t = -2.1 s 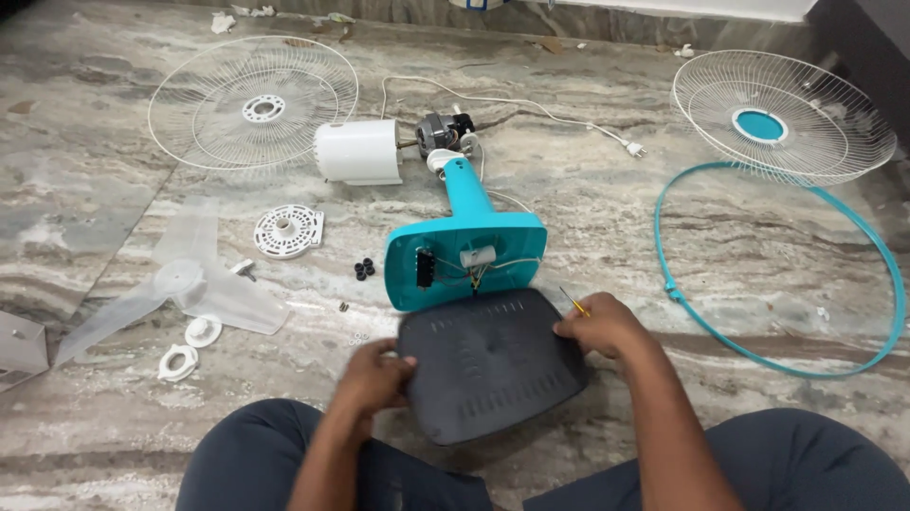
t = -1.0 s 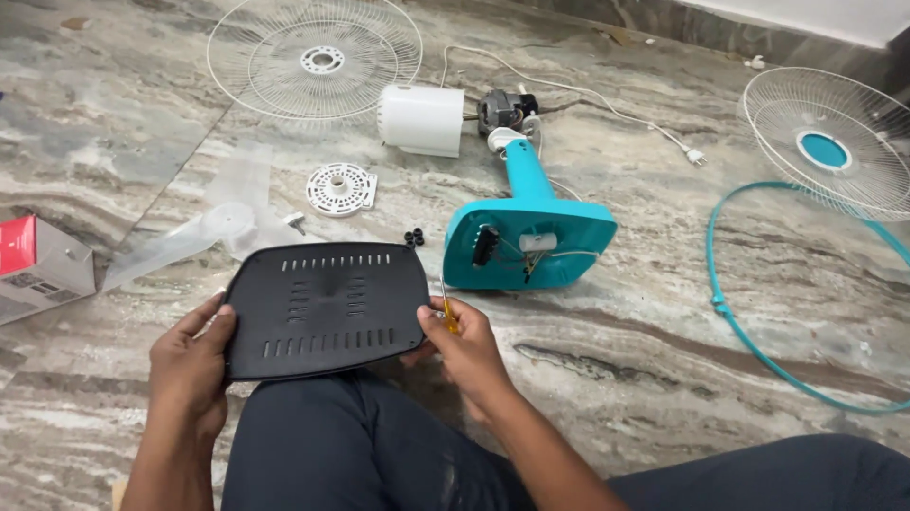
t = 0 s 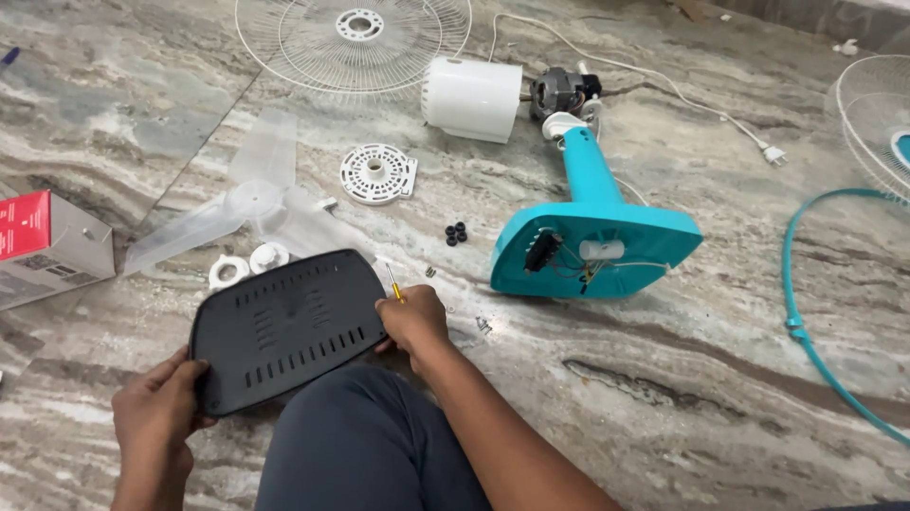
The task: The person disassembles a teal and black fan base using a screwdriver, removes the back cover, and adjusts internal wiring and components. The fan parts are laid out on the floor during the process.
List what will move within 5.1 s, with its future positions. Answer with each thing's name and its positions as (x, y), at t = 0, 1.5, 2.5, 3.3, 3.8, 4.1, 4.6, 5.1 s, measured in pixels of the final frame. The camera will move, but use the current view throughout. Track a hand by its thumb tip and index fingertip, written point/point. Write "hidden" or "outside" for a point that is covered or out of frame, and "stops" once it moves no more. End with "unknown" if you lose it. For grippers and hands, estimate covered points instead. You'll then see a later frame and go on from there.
black plastic base cover: (287, 331) (286, 322) (251, 313) stops
yellow-handled screwdriver: (397, 291) (376, 214) (494, 304) (636, 293) (639, 281) (640, 280) (630, 283) (627, 286)
left hand: (198, 363)/(195, 352) (311, 286)/(272, 233) (432, 245)/(373, 215) (532, 246)/(499, 235) (599, 253)/(599, 232) (586, 266)/(600, 239) (590, 274)/(594, 240) (594, 258)/(593, 237)
right hand: (379, 302)/(381, 315) (377, 216)/(374, 212) (482, 314)/(483, 311) (629, 315)/(623, 300) (639, 301)/(621, 300) (640, 302)/(630, 291) (633, 301)/(625, 302) (634, 308)/(620, 310)

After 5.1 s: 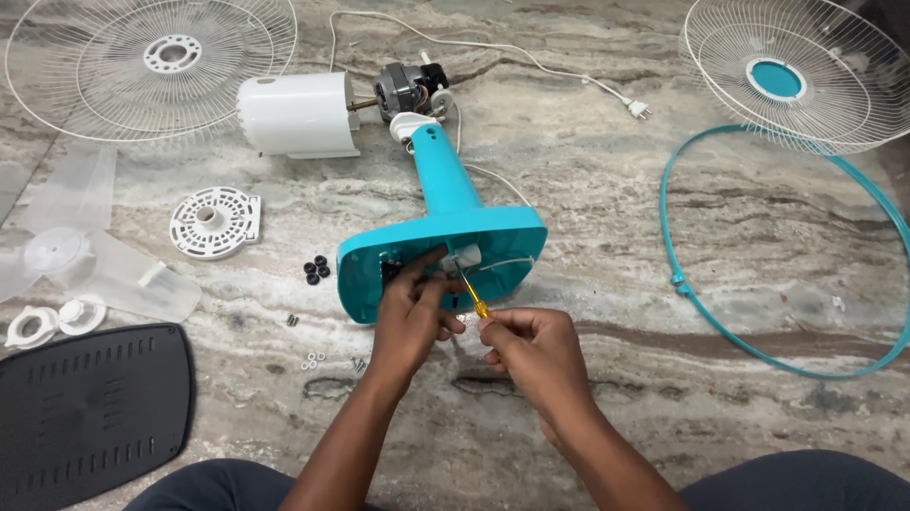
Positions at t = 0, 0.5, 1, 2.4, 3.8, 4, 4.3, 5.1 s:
left hand: (437, 276)/(441, 249) (440, 274)/(440, 248) (442, 277)/(441, 251) (443, 278)/(443, 251) (448, 282)/(444, 252) (449, 282)/(444, 252) (451, 283)/(443, 252) (352, 289)/(333, 271)
right hand: (484, 325)/(477, 326) (481, 323)/(478, 323) (478, 323)/(481, 320) (468, 326)/(471, 320) (477, 319)/(461, 324) (473, 321)/(458, 312) (468, 322)/(456, 317) (481, 324)/(484, 311)

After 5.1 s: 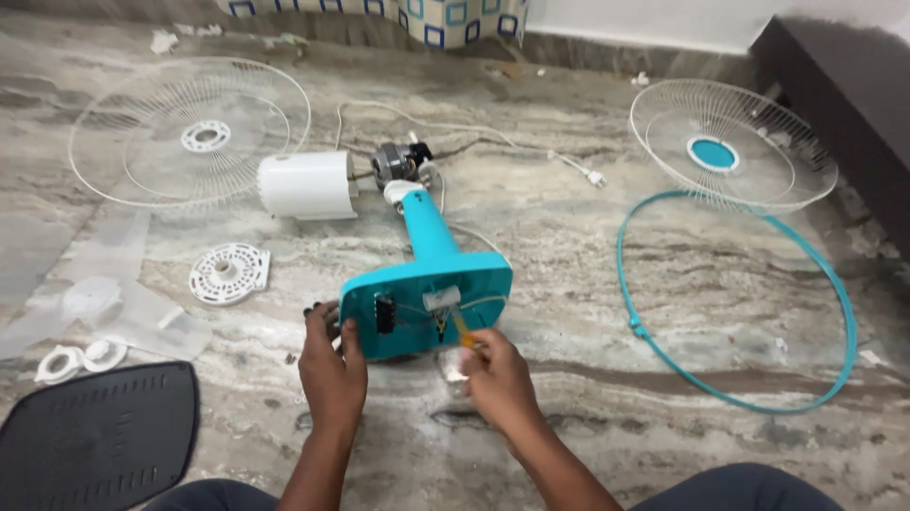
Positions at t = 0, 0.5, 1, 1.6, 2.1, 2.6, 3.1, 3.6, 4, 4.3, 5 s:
yellow-handled screwdriver: (464, 332) (516, 304) (549, 304) (572, 301) (572, 304) (564, 302) (538, 320) (527, 328) (521, 356) (481, 371) (451, 366)
teal fan base with motor: (427, 292) (433, 294) (416, 272) (426, 263) (428, 277) (426, 289) (429, 309) (431, 319) (427, 317) (424, 329) (425, 307)
left hand: (351, 321)/(337, 307) (348, 324)/(340, 309) (317, 306)/(303, 289) (319, 297)/(293, 267) (343, 309)/(321, 262) (353, 322)/(321, 279) (347, 353)/(336, 315) (364, 361)/(355, 347) (401, 369)/(406, 357) (416, 344)/(421, 316) (424, 326)/(435, 316)
right hand: (461, 351)/(465, 341) (504, 306)/(511, 294) (524, 285)/(525, 262) (534, 284)/(537, 258) (531, 304)/(534, 277) (523, 306)/(525, 295) (510, 332)/(515, 322) (501, 341)/(500, 335) (509, 360)/(499, 368) (481, 398)/(477, 393) (458, 376)/(446, 387)

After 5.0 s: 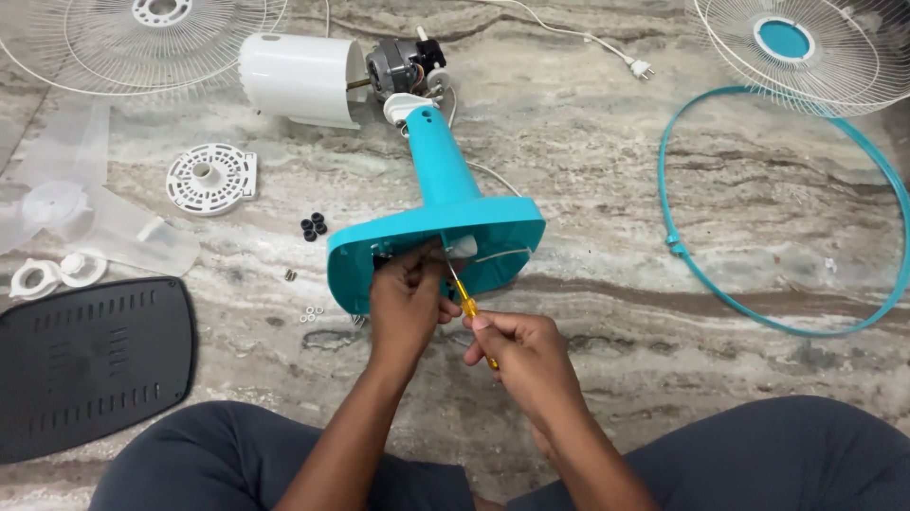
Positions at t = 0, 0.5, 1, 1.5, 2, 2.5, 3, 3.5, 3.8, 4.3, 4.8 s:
yellow-handled screwdriver: (468, 304) (470, 303) (473, 304) (472, 299) (471, 301) (474, 301) (478, 304) (477, 293) (480, 292) (495, 284) (484, 285)
right hand: (477, 317)/(461, 326) (479, 314)/(458, 326) (484, 316)/(461, 327) (488, 315)/(466, 324) (475, 321)/(460, 327) (473, 317)/(473, 335) (474, 321)/(488, 300) (485, 305)/(463, 308) (489, 302)/(485, 284) (493, 294)/(497, 281) (494, 291)/(472, 296)

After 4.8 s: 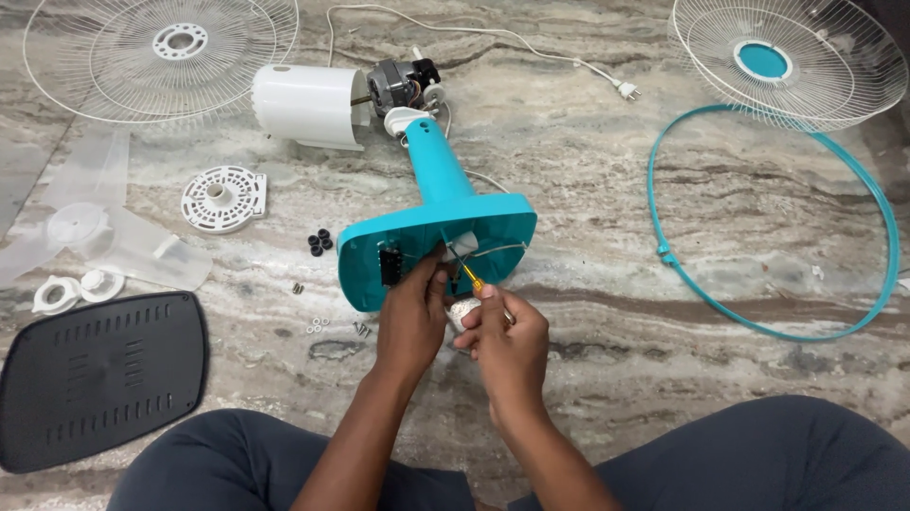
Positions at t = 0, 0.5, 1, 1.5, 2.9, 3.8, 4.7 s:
right hand: (487, 290)/(467, 297) (482, 301)/(481, 277) (477, 300)/(452, 302) (471, 303)/(482, 283) (482, 296)/(468, 290) (465, 294)/(455, 300) (481, 303)/(457, 302)

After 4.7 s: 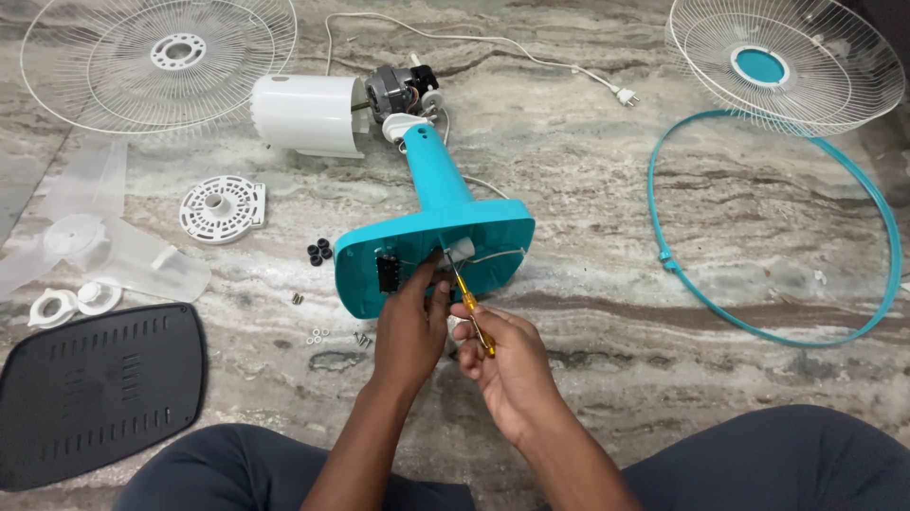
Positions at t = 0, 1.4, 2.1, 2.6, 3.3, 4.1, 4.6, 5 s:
right hand: (481, 312)/(457, 311) (482, 297)/(462, 318) (470, 306)/(471, 284) (481, 306)/(462, 292) (479, 326)/(460, 274) (468, 310)/(457, 304) stops

